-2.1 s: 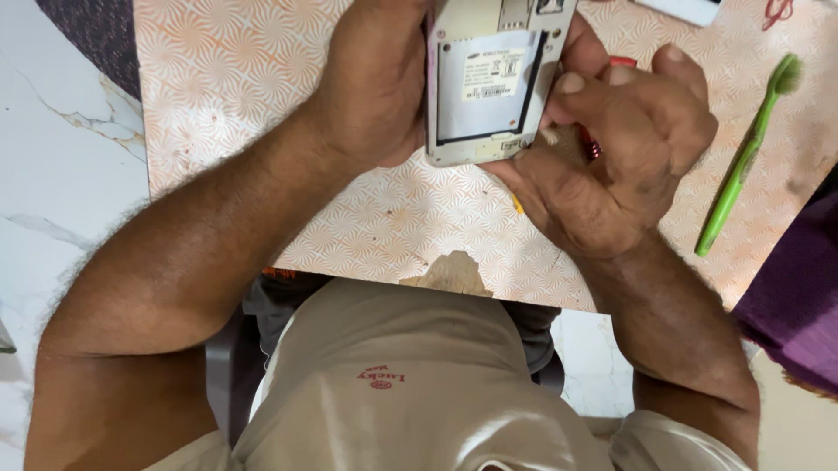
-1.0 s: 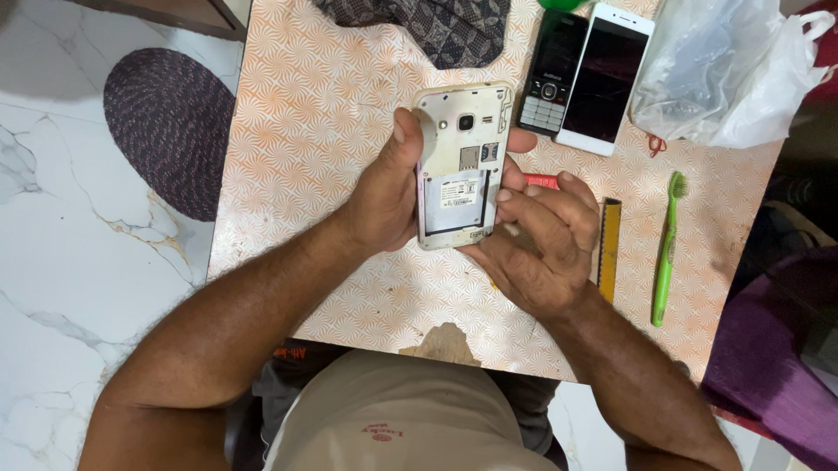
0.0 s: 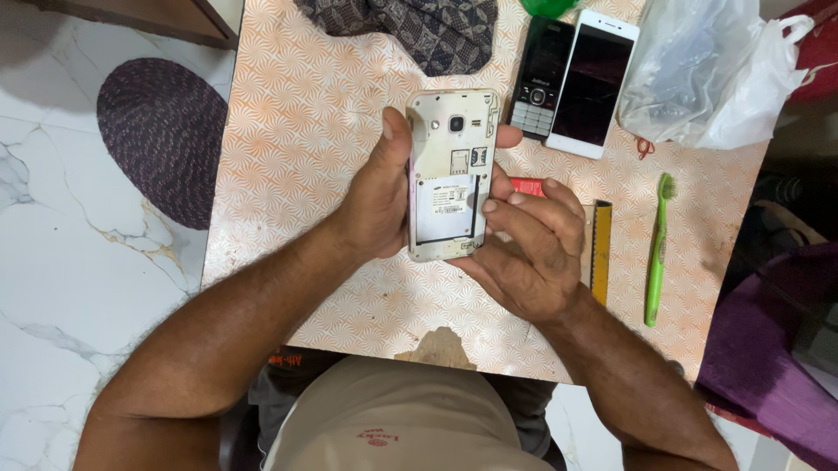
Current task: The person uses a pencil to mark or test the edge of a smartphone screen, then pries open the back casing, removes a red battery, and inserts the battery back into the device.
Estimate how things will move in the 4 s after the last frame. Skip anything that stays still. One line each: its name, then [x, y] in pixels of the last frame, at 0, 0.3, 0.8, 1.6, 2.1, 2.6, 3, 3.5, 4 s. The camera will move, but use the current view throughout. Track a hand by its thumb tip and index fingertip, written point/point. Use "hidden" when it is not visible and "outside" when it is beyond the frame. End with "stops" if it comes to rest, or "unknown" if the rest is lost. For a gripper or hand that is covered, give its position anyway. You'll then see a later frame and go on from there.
gold smartphone with open back: [450, 174] [451, 174] [448, 175] [448, 177] [459, 178] [477, 196] [478, 195] [477, 193] [472, 193]
left hand: [382, 107]/[505, 137] [381, 108]/[510, 136] [378, 110]/[511, 141] [378, 104]/[513, 137] [403, 108]/[506, 120] [465, 206]/[505, 151] [469, 208]/[505, 154] [467, 209]/[511, 150] [466, 217]/[512, 149]
right hand: [440, 258]/[476, 252] [441, 254]/[475, 246] [444, 252]/[474, 246] [444, 252]/[475, 246] [440, 255]/[473, 239] [443, 248]/[464, 226] stops

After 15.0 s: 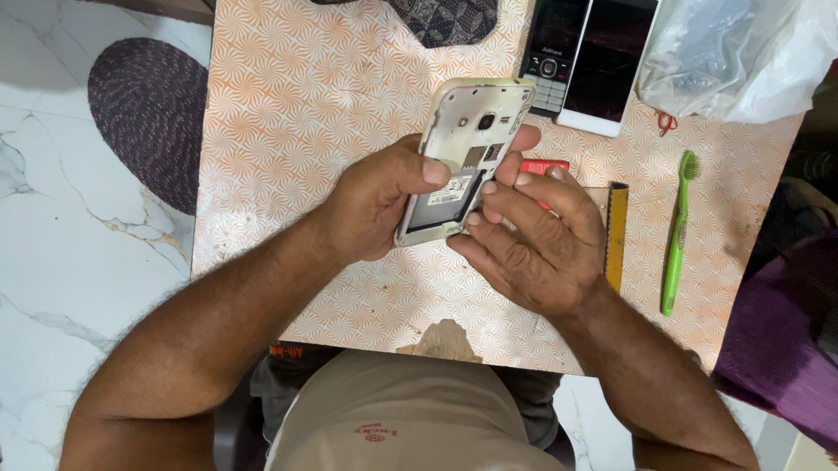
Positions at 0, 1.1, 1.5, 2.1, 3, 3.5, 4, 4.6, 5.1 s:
gold smartphone with open back: [462, 158] [465, 157] [462, 159] [462, 161] [485, 194] [501, 194] [500, 192] [497, 193] [471, 196]
left hand: [438, 171]/[521, 139] [443, 170]/[517, 145] [441, 170]/[515, 145] [432, 147]/[521, 146] [469, 132]/[520, 180] [499, 203]/[503, 185] [492, 196]/[497, 173] [493, 195]/[496, 173] [489, 183]/[484, 166]
right hand: [448, 242]/[472, 224] [450, 239]/[474, 218] [450, 241]/[474, 221] [448, 258]/[526, 226] [461, 246]/[564, 105] [551, 164]/[540, 137] [569, 166]/[545, 137] [551, 167]/[542, 133] [544, 150]/[548, 152]

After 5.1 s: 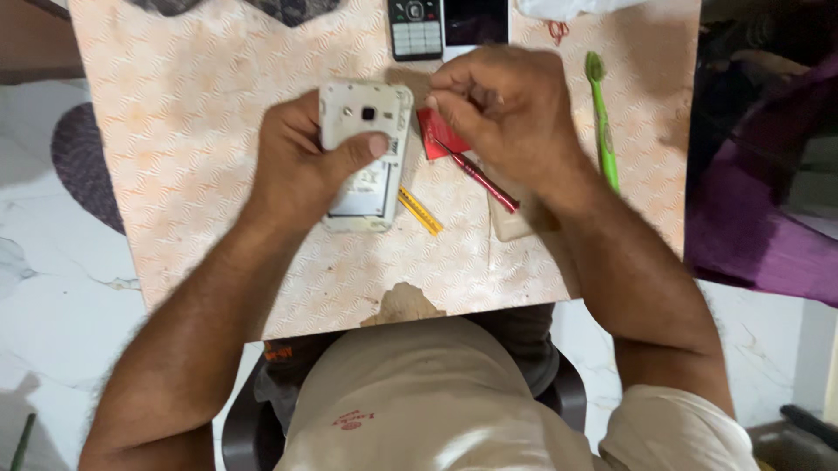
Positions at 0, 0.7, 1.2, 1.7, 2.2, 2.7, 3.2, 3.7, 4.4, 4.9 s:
gold smartphone with open back: [364, 154] [345, 155] [352, 160] [344, 168] [350, 158] [281, 136] [307, 142] [320, 133] [306, 126] [309, 119]
red phone battery: [439, 133] [439, 133] [439, 133] [439, 133] [439, 133] [439, 133] [439, 133] [440, 123] [422, 128] [427, 130]
yellow utility knife: [410, 201] [410, 201] [410, 201] [410, 201] [410, 201] [410, 201] [410, 201] [391, 187] [370, 217] [370, 217]
red precision screwdriver: [482, 179] [482, 179] [482, 179] [482, 179] [482, 179] [482, 179] [482, 179] [482, 179] [461, 187] [433, 222]
left hand: [383, 138]/[379, 123] [367, 111]/[365, 95] [368, 107]/[369, 106] [365, 118]/[351, 81] [364, 98]/[344, 81] [299, 77]/[279, 58] [291, 72]/[238, 46] [358, 139]/[269, 71] [336, 114]/[319, 92] [285, 59]/[352, 74]
right hand: [434, 88]/[438, 88] [394, 143]/[403, 141] [414, 139]/[427, 144] [397, 141]/[411, 70] [417, 121]/[419, 56] [454, 64]/[467, 33] [437, 68]/[445, 49] [427, 166]/[434, 92] [414, 138]/[429, 128] [426, 96]/[420, 101]

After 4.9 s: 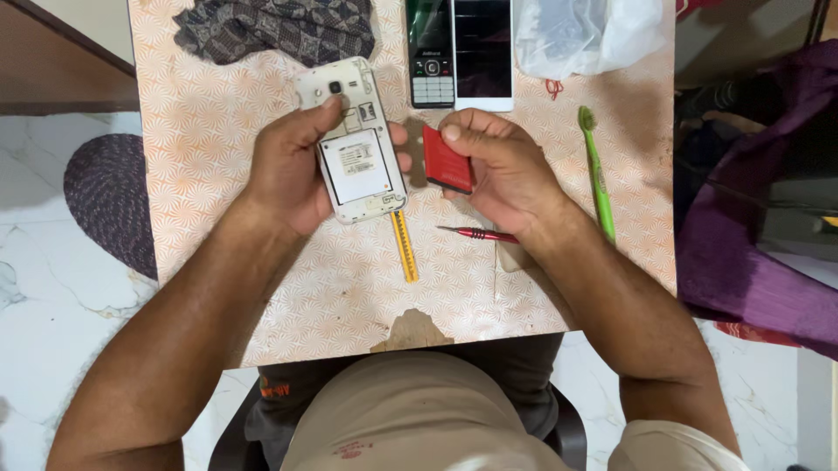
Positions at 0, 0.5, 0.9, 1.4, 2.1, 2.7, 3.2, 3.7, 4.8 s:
gold smartphone with open back: [351, 140] [335, 139] [313, 127] [340, 132] [345, 136] [348, 132] [370, 133] [391, 164] [390, 167]
red phone battery: [446, 160] [424, 155] [412, 165] [373, 170] [362, 171] [379, 150] hidden hidden hidden
left hand: [331, 95]/[383, 112] [268, 78]/[377, 97] [240, 87]/[360, 70] [288, 108]/[389, 99] [292, 105]/[388, 92] [355, 170]/[366, 70] [370, 149]/[384, 97] [396, 183]/[414, 136] [400, 186]/[409, 137]
right hand: [448, 130]/[442, 134] [445, 143]/[450, 132] [443, 159]/[435, 132] [405, 198]/[394, 159] [374, 229]/[368, 177] [391, 194]/[392, 148] [431, 172]/[412, 144] [421, 170]/[415, 169] [420, 169]/[413, 174]

